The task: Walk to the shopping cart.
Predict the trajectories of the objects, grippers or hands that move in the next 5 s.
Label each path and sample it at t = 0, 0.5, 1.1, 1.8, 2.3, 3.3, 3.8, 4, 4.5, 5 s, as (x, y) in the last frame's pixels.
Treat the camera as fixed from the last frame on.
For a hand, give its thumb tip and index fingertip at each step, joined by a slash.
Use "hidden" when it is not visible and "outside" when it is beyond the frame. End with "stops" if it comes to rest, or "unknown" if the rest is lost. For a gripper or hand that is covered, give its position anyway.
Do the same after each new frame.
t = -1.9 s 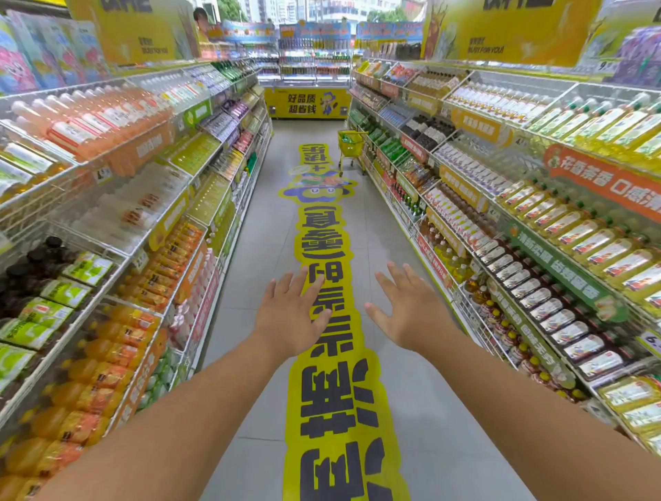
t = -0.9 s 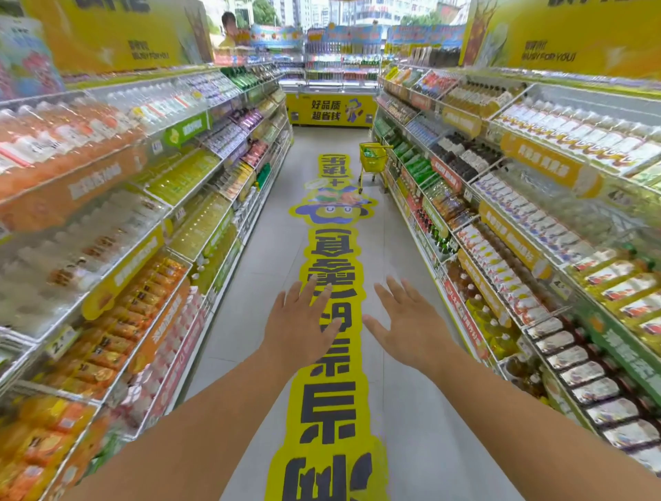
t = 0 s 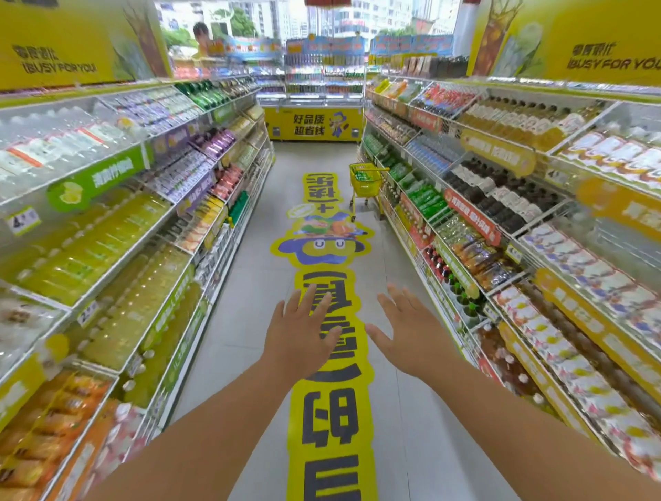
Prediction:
left hand: (338, 321)/(329, 288) (341, 224)/(333, 206) (322, 175)/(318, 165) (329, 150)/(326, 147) (325, 134)/(324, 131) (341, 124)/(340, 121) (344, 121)/(345, 119) (348, 122)/(349, 120) (358, 125)/(361, 124) (365, 134)/(369, 133)
right hand: (370, 317)/(381, 285) (358, 221)/(365, 205) (336, 173)/(343, 165) (338, 146)/(343, 141) (333, 133)/(338, 131) (346, 123)/(351, 120) (349, 121)/(355, 119) (354, 123)/(359, 121) (362, 127)/(368, 128) (366, 135)/(373, 137)

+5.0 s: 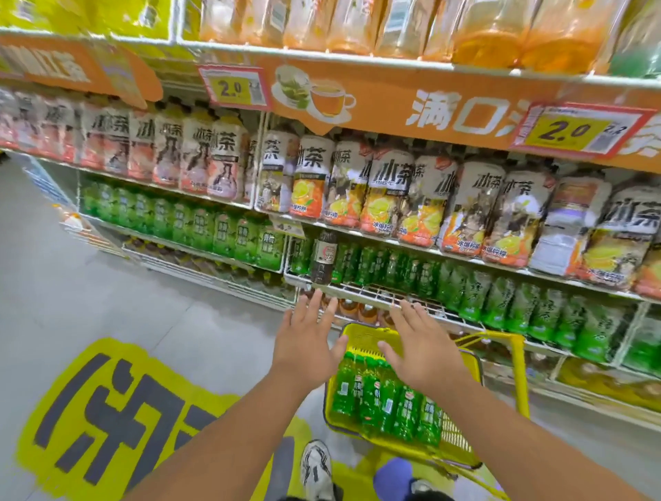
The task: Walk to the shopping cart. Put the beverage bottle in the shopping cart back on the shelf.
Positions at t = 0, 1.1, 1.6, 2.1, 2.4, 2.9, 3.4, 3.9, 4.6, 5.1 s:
green plum tea bottle: hidden (350, 364) (350, 364) (352, 367) (357, 362) (387, 316) (404, 275) (416, 264) stops
green plum tea bottle: hidden hidden (390, 380) (390, 382) (391, 378) (415, 327) (437, 282) (438, 269) stops
left hand: (344, 332)/(333, 294) (361, 383)/(352, 357) (356, 390)/(343, 362) (361, 389)/(344, 359) (364, 383)/(345, 356) (393, 334)/(382, 315) (409, 286)/(401, 274) (420, 280)/(412, 266) (422, 281)/(406, 261) (408, 290)/(403, 268)
right hand: (379, 339)/(394, 304) (371, 378)/(386, 360) (364, 394)/(382, 388) (365, 393)/(381, 398) (370, 385)/(378, 395) (406, 341)/(416, 342) (433, 285)/(449, 286) (432, 279)/(443, 282) (431, 281)/(448, 278) (423, 296)/(438, 278)

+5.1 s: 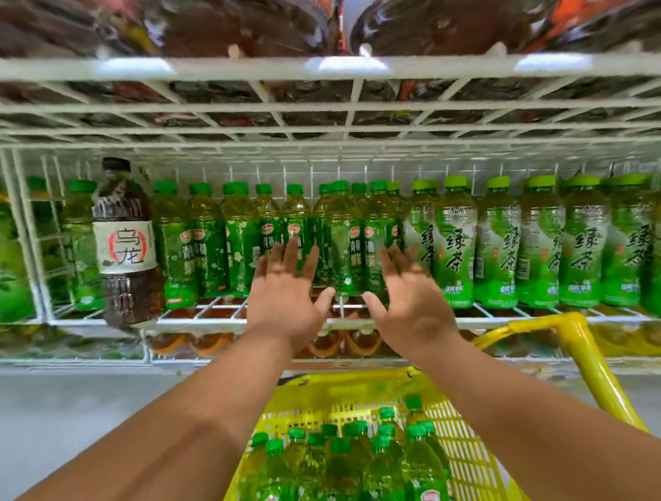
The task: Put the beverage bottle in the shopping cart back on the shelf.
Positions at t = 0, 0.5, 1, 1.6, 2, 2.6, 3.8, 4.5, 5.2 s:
green plum tea bottle: hidden outside outside outside outside (240, 411) (275, 237) stops
green plum tea bottle: hidden outside outside outside outside (332, 426) (312, 238) stops
left hand: (333, 284)/(315, 241) (307, 391)/(282, 332) outside/(274, 466) outside outside (262, 432)/(229, 397) (287, 249)/(262, 248) (276, 285)/(257, 242) (304, 444)/(277, 378)
right hand: (365, 288)/(384, 244) (358, 403)/(377, 341) outside/(373, 472) outside outside (316, 448)/(336, 451) (296, 256)/(324, 247) (298, 280)/(320, 240) (351, 445)/(375, 373)

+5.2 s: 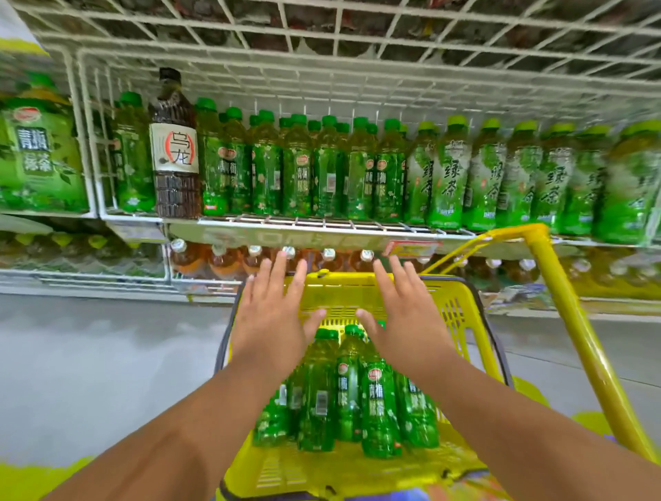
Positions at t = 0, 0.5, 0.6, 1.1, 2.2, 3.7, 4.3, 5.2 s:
green plum tea bottle: (379, 398) (379, 398) (379, 398) (382, 379) (274, 245) (245, 150) (242, 163) (242, 163)
green plum tea bottle: (415, 398) (415, 398) (415, 398) (411, 377) (354, 252) (284, 167) (277, 161) (277, 161)
left hand: (323, 309)/(302, 262) (382, 382)/(359, 335) (388, 390)/(363, 345) (401, 398)/(358, 363) (297, 271)/(272, 254) (254, 177)/(224, 150) (271, 235)/(252, 197) (335, 375)/(313, 335)
right hand: (360, 309)/(381, 260) (403, 376)/(416, 326) (409, 381)/(421, 331) (404, 390)/(423, 368) (341, 267)/(359, 274) (271, 171)/(302, 166) (305, 237)/(322, 197) (355, 369)/(371, 324)

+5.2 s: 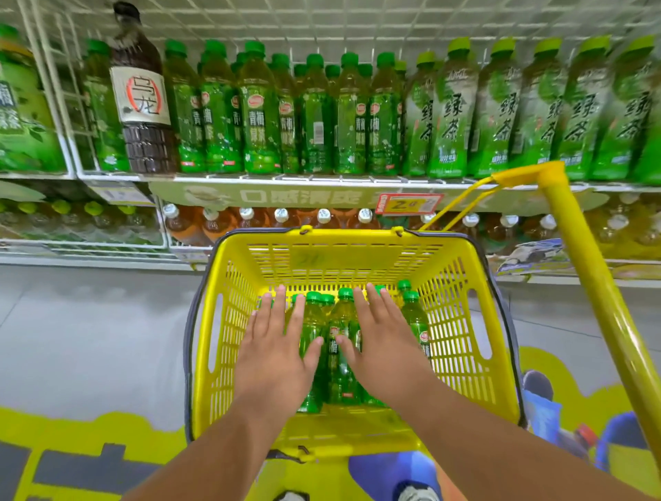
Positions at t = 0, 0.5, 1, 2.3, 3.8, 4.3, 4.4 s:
green plum tea bottle: (313, 349) (313, 349) (310, 348) (285, 116) (293, 111) stops
green plum tea bottle: (355, 313) (355, 313) (360, 345) (337, 95) (330, 110) stops
left hand: (318, 337)/(297, 296) (324, 346)/(294, 309) (326, 352)/(294, 347) (308, 117)/(266, 115) (308, 157)/(279, 102) (353, 286)/(330, 229) (368, 310)/(346, 252)
right hand: (338, 331)/(359, 284) (333, 324)/(366, 297) (323, 326)/(352, 318) (323, 92)/(357, 77) (343, 138)/(370, 102) (392, 287)/(409, 246) (401, 310)/(415, 272)

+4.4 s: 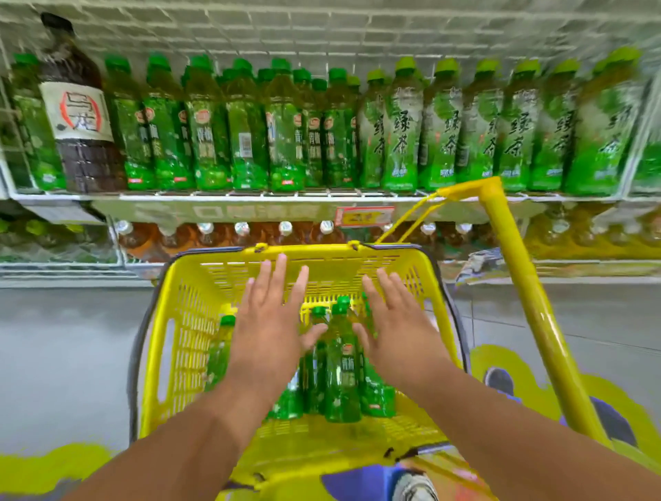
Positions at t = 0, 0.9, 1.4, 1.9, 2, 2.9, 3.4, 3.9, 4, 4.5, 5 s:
green plum tea bottle: (343, 364) (342, 359) (337, 336) (318, 203) (318, 168) (320, 123) (322, 130) stops
green plum tea bottle: (377, 372) (375, 356) (375, 344) (370, 212) (369, 171) (360, 123) (362, 130) stops
left hand: (325, 325)/(302, 268) (356, 367)/(319, 337) (358, 347)/(316, 335) (344, 212)/(307, 207) (340, 178)/(297, 171) (338, 151)/(302, 125) (321, 178)/(297, 140) (266, 288)/(244, 241) (261, 313)/(237, 267) (261, 367)/(229, 321) (255, 377)/(219, 335)
right hand: (356, 323)/(371, 284) (368, 360)/(380, 357) (366, 351)/(377, 350) (361, 221)/(382, 226) (354, 180)/(375, 187) (354, 144)/(369, 148) (348, 156)/(363, 138) (314, 286)/(331, 236) (311, 306)/(329, 259) (279, 349)/(294, 305) (248, 347)/(265, 309)

